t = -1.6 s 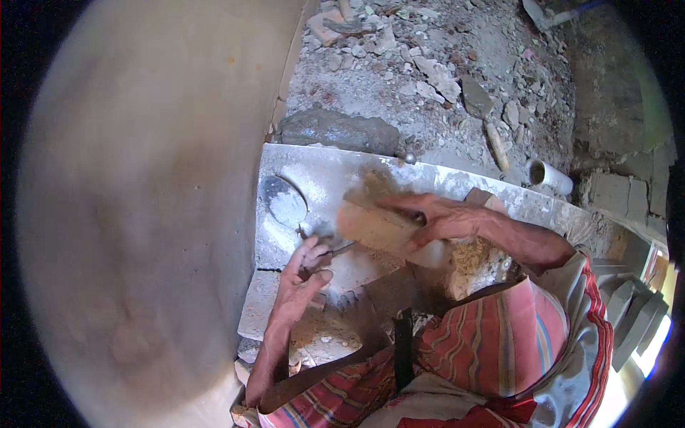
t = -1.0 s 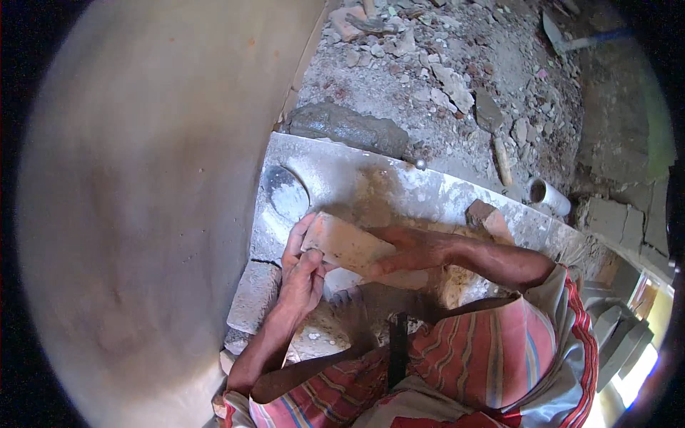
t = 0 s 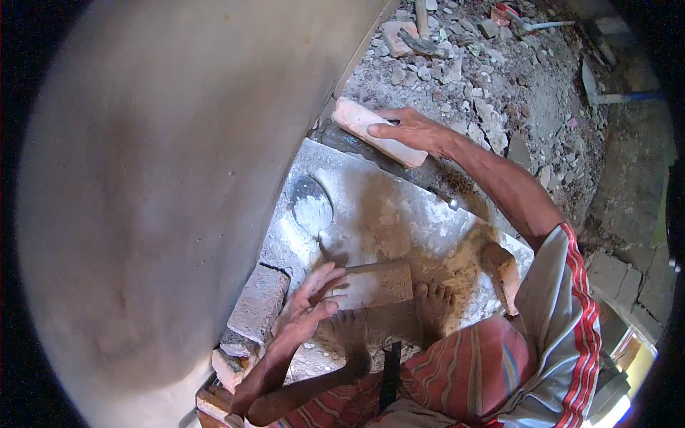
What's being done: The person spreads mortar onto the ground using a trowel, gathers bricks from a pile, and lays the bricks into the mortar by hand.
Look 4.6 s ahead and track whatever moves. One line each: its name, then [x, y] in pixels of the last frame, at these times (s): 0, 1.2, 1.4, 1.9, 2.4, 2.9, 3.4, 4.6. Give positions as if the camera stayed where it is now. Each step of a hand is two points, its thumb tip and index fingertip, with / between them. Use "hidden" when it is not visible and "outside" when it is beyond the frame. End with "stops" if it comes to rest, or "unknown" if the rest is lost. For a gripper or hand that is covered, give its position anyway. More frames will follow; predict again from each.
whole pinkish-red brick: [379, 133] [364, 141] [360, 145] [366, 147] [370, 150] [369, 150] [365, 147] [359, 147]
left hand: [336, 305]/[332, 264] [333, 307]/[330, 261] [341, 281]/[331, 235] [339, 131]/[340, 108] [336, 132]/[339, 119] [335, 136]/[342, 120] [330, 139]/[347, 120] [338, 137]/[338, 123]
right hand: [371, 130]/[374, 119] [352, 140]/[358, 136] [349, 141]/[358, 140] [346, 142]/[356, 143] [349, 143]/[360, 145] [373, 167]/[370, 131] [374, 171]/[361, 138] [372, 169]/[357, 138]

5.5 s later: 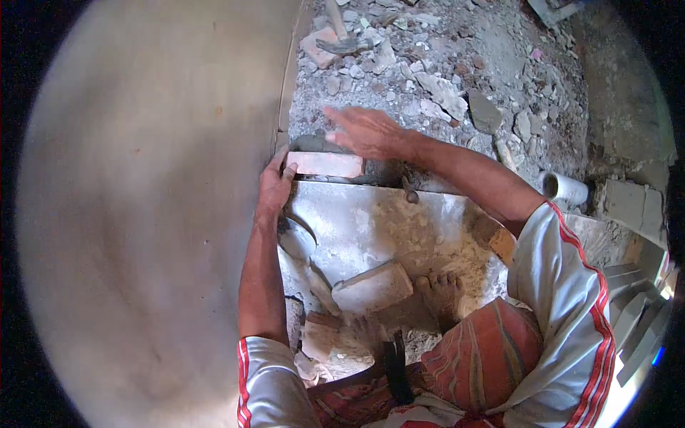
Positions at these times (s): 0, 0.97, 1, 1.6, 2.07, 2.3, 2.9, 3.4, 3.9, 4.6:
left hand: [293, 164]/[287, 147] [296, 163]/[292, 148] [297, 163]/[292, 148] [347, 179]/[341, 147] [363, 183]/[353, 150] [362, 181]/[354, 149] [336, 170]/[327, 147] [332, 168]/[325, 153] stops
right hand: [331, 145]/[325, 114] [319, 180]/[309, 147] [319, 180]/[308, 147] [362, 163]/[359, 147] [352, 169]/[356, 165] [353, 168]/[354, 162] [371, 104]/[373, 110] [345, 130]/[344, 130] [340, 134]/[342, 133] [342, 107]/[346, 97]

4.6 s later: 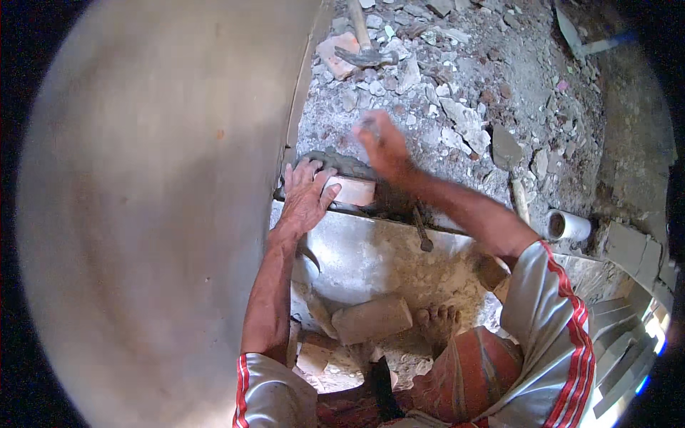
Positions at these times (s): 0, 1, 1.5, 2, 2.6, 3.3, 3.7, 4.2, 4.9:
claw hammer with wooden handle: [361, 30] [407, 46] [387, 86] [316, 163] [328, 180] [332, 177] [311, 181] [333, 181] [399, 181]
left hand: [338, 190]/[332, 171] [386, 197]/[371, 167] [387, 194]/[360, 167] [386, 196]/[356, 172] [381, 197]/[356, 170] [382, 198]/[358, 169] [380, 200]/[362, 172] [383, 200]/[362, 173] [331, 190]/[322, 167]
right hand: [360, 126]/[365, 115] [410, 50]/[395, 40] [393, 94]/[404, 76] [338, 165]/[323, 141] [340, 177]/[316, 164] [337, 178]/[314, 164] [325, 180]/[300, 161] [330, 183]/[303, 168] [406, 178]/[384, 158]

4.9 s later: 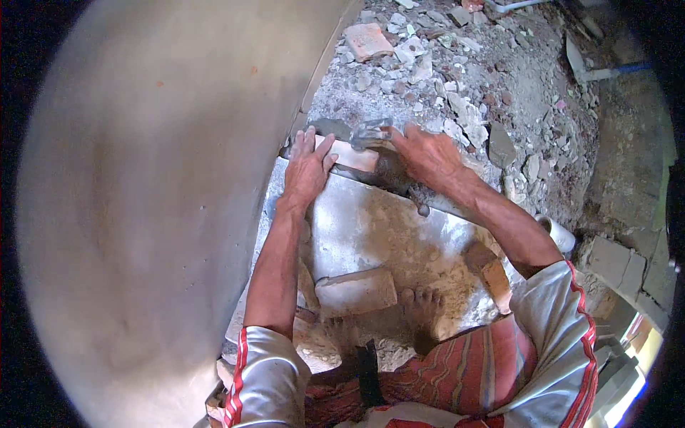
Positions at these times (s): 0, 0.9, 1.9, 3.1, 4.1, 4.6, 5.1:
claw hammer with wooden handle: [405, 142] [408, 152] [451, 144] [477, 173] [484, 182] [483, 189] [483, 189]
left hand: [334, 159]/[329, 136] [337, 156]/[333, 136] [326, 152]/[320, 130] [335, 161]/[333, 141] [257, 188]/[266, 162] [220, 292]/[214, 270] [299, 401]/[297, 394]
right hand: [408, 151]/[391, 130] [409, 159]/[384, 135] [448, 158]/[447, 127] [469, 182]/[469, 160] [480, 191]/[488, 176] [435, 262]/[431, 244] [431, 242]/[424, 230]

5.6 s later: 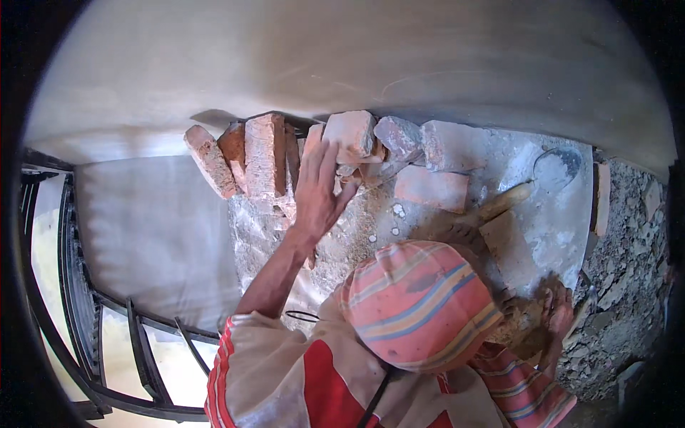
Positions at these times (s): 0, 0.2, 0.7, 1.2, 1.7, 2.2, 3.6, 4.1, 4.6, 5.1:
broken half brick: [349, 135] [345, 132] [339, 123] [587, 259] [567, 256] [581, 264] [595, 248] [593, 247] [595, 252] [600, 253]
left hand: [358, 182]/[342, 146] [349, 161]/[344, 125] [329, 144]/[326, 106] [579, 252]/[593, 232] [568, 248]/[585, 218] [572, 250]/[592, 220] [599, 207]/[613, 202] [593, 209]/[608, 208] [591, 234]/[604, 230] [579, 281]/[592, 272]
right hand: [554, 293]/[560, 282] [543, 287]/[549, 276] [544, 273]/[561, 253] [592, 280]/[598, 247] [579, 274]/[581, 241] [572, 280]/[586, 249] [587, 256]/[600, 247] [583, 256]/[596, 249] [595, 243]/[600, 240] [605, 203]/[609, 201]

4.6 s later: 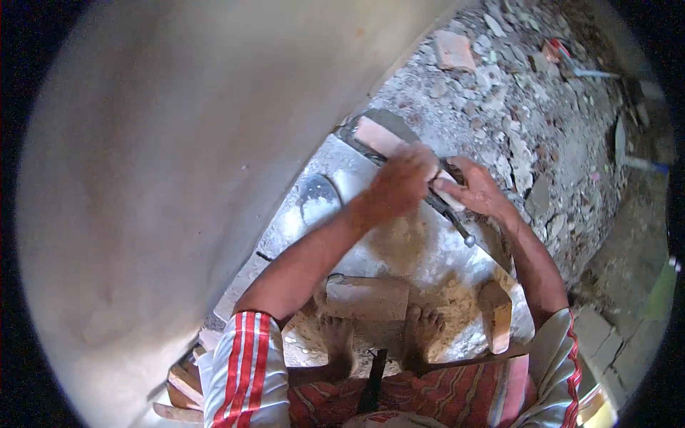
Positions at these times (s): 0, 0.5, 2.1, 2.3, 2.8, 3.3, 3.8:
whole pinkish-red brick: [392, 146] [395, 148] [397, 136] [387, 140] [385, 138] [386, 145] [396, 125]
broken half brick: [449, 190] [450, 195] [455, 201] [451, 208] [449, 205] [447, 202] [445, 199]
left hand: [426, 186]/[435, 164] [459, 239]/[463, 215] [455, 239]/[464, 208] [452, 241]/[461, 213] [451, 243]/[458, 221] [443, 241]/[447, 217] [441, 239]/[454, 210]
right hand: [440, 186]/[447, 167] [404, 149]/[413, 132] [403, 148]/[406, 114] [388, 155]/[376, 117] [385, 154]/[371, 118] [387, 147]/[371, 121] [397, 142]/[384, 103]

